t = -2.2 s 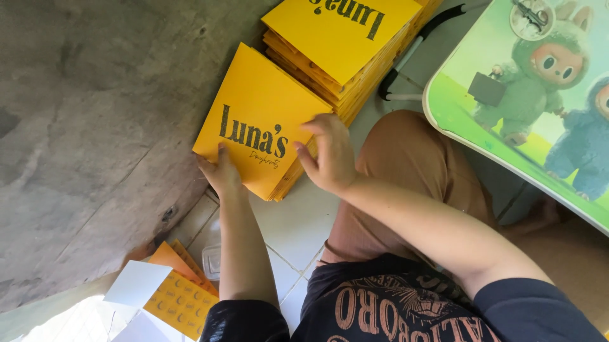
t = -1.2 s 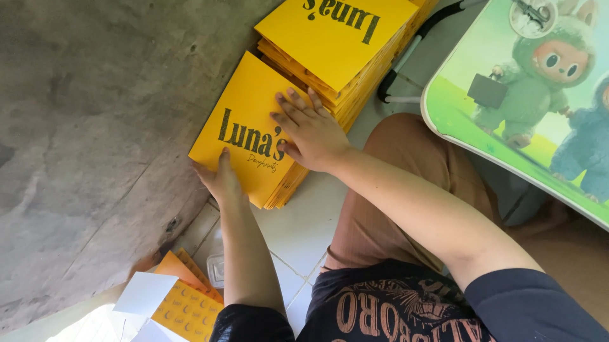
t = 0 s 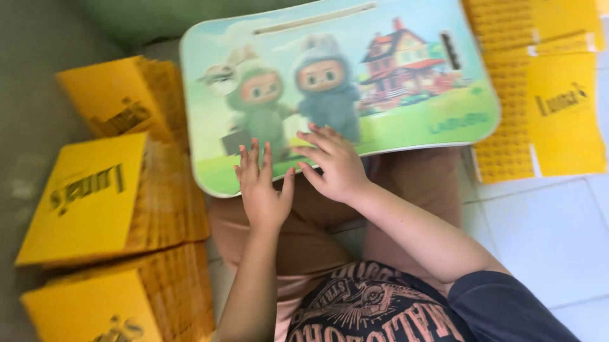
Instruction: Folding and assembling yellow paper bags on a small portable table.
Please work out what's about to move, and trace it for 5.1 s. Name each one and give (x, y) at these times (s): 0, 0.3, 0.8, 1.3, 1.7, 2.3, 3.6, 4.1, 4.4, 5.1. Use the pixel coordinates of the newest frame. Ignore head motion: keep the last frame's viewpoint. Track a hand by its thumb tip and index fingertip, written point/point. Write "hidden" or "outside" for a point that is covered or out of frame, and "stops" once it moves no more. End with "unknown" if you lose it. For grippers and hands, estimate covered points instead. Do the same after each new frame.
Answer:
yellow Luna's paper bag with patterned sides: (538, 116) (538, 116) (538, 116) (538, 116) (531, 103) (557, 111) (328, 103) (303, 95) (318, 93) (320, 90)
left hand: (293, 169)/(269, 144) (323, 161)/(297, 138) (516, 152)/(525, 136) (523, 138)/(493, 115) (509, 135)/(470, 121) (502, 136)/(493, 121) (263, 134)/(239, 118) (343, 166)/(338, 146) (270, 142)/(254, 129) (259, 126)/(240, 110)
right hand: (299, 161)/(294, 148) (347, 153)/(349, 126) (567, 76)/(575, 64) (569, 108)/(592, 102) (553, 123)/(597, 115) (587, 115)/outside (370, 109)/(384, 76) (345, 137)/(342, 114) (356, 139)/(355, 114) (350, 138)/(348, 114)

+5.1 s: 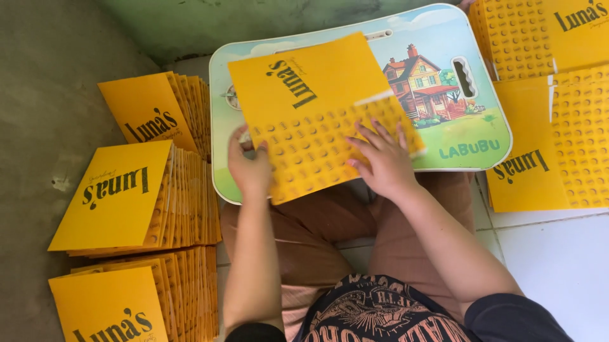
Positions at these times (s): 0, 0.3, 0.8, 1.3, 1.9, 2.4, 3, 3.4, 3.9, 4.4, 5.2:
yellow Luna's paper bag with patterned sides: (322, 116) (317, 110) (327, 111) (342, 112) (337, 125) (345, 125) (330, 117) (367, 139) (358, 151) (357, 148) (353, 137)
left hand: (262, 145)/(245, 129) (344, 176)/(341, 164) (330, 182)/(324, 155) (346, 157)/(345, 149) (335, 143)/(332, 134) (327, 168)/(326, 162) (308, 162)/(296, 151) (307, 159)/(302, 148) (299, 162)/(295, 159) (301, 158)/(299, 157) (305, 170)/(302, 171)
right hand: (347, 163)/(347, 140) (350, 186)/(344, 154) (366, 172)/(365, 163) (362, 169)/(358, 162) (340, 206)/(342, 166) (384, 186)/(369, 153) (328, 203)/(323, 175) (308, 168)/(292, 124) (298, 177)/(293, 143) (300, 170)/(304, 152) (333, 163)/(365, 142)

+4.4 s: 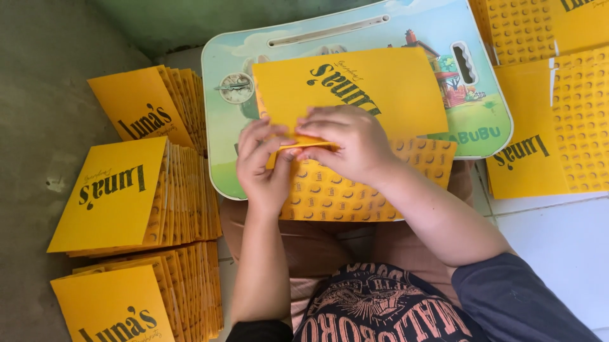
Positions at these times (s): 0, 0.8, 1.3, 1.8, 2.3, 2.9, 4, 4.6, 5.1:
yellow Luna's paper bag with patterned sides: (354, 131) (351, 119) (362, 123) (354, 129) (359, 112) (331, 108) (324, 130) (332, 138) (339, 155)
left hand: (299, 143)/(296, 141) (303, 153)/(300, 155) (299, 159)/(294, 161) (276, 148)/(267, 149) (301, 160)/(289, 152) (287, 147)/(287, 141) (270, 126)/(270, 125) (280, 121)/(290, 119) (291, 125)/(299, 121)
right hand: (298, 155)/(301, 136) (330, 145)/(362, 124) (357, 147)/(387, 130) (355, 144)/(381, 130) (357, 112)/(380, 115) (333, 156)/(328, 151) (342, 113)/(362, 131) (355, 129)/(351, 117) (348, 89)/(352, 93)

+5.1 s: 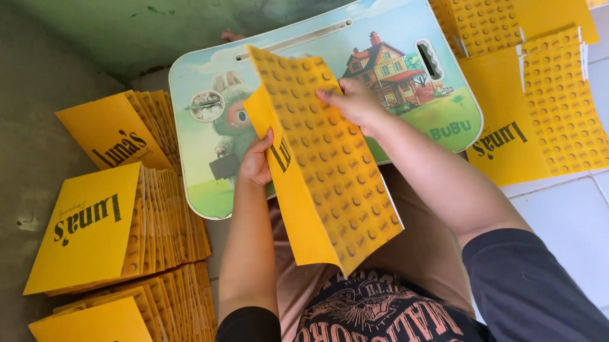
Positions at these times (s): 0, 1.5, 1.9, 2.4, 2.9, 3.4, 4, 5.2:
yellow Luna's paper bag with patterned sides: (319, 157) (312, 149) (309, 147) (309, 103) (285, 64) (311, 67) (317, 91) (320, 111)
left hand: (270, 131)/(277, 126) (259, 133)/(265, 124) (253, 133)/(260, 125) (249, 108)/(240, 90) (282, 103)/(209, 93) (342, 144)/(302, 115) (289, 160)/(260, 122) (288, 151)/(253, 107)
right hand: (319, 92)/(325, 96) (324, 92)/(323, 109) (331, 115)/(332, 122) (350, 75)/(352, 61) (338, 90)/(349, 36) (314, 171)/(324, 138) (413, 141)/(405, 68) (377, 154)/(410, 41)

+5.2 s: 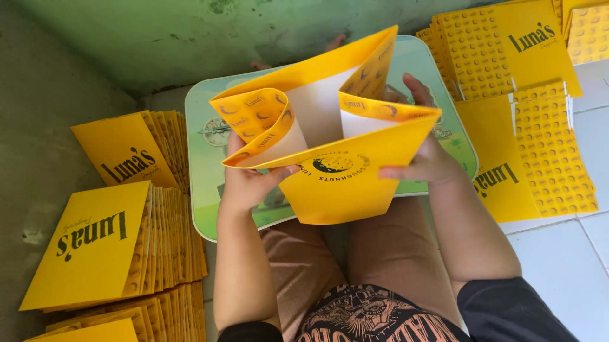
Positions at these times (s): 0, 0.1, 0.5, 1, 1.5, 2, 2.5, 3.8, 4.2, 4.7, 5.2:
yellow Luna's paper bag with patterned sides: (328, 133) (331, 134) (335, 130) (336, 126) (332, 86) (337, 91) (364, 95) (355, 86) (361, 77) (362, 134) (354, 142)
left hand: (296, 169)/(265, 126) (308, 174)/(275, 126) (318, 165)/(226, 103) (327, 165)/(305, 102) (359, 150)/(294, 116) (314, 128)/(267, 107) (318, 124)/(297, 105) (364, 162)/(332, 97) (355, 138)/(328, 96) (295, 117)/(295, 113) (279, 117)/(281, 107)
right hand: (381, 176)/(415, 75) (373, 157)/(375, 107) (380, 140)/(398, 82) (376, 130)/(386, 97) (328, 165)/(378, 73) (377, 125)/(414, 81) (367, 90)/(391, 80) (347, 152)/(369, 96) (350, 157)/(353, 106) (432, 118)/(472, 55) (416, 151)/(404, 92)

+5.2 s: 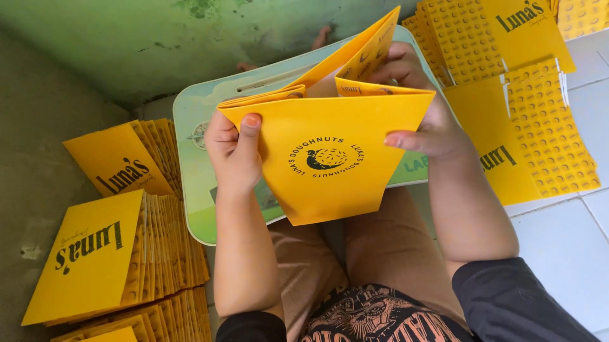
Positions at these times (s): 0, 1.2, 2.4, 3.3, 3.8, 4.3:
yellow Luna's paper bag with patterned sides: (328, 138) (326, 143) (322, 150) stops
left hand: (253, 118)/(255, 109) (275, 116)/(261, 116) (258, 126)/(264, 118) (255, 121)/(265, 119) (249, 119)/(257, 118) (243, 120)/(250, 119)
right hand: (389, 142)/(373, 85) (345, 112)/(337, 67) (301, 94)/(318, 103) (286, 94)/(298, 100) (278, 94)/(301, 103) (327, 103)/(356, 97)

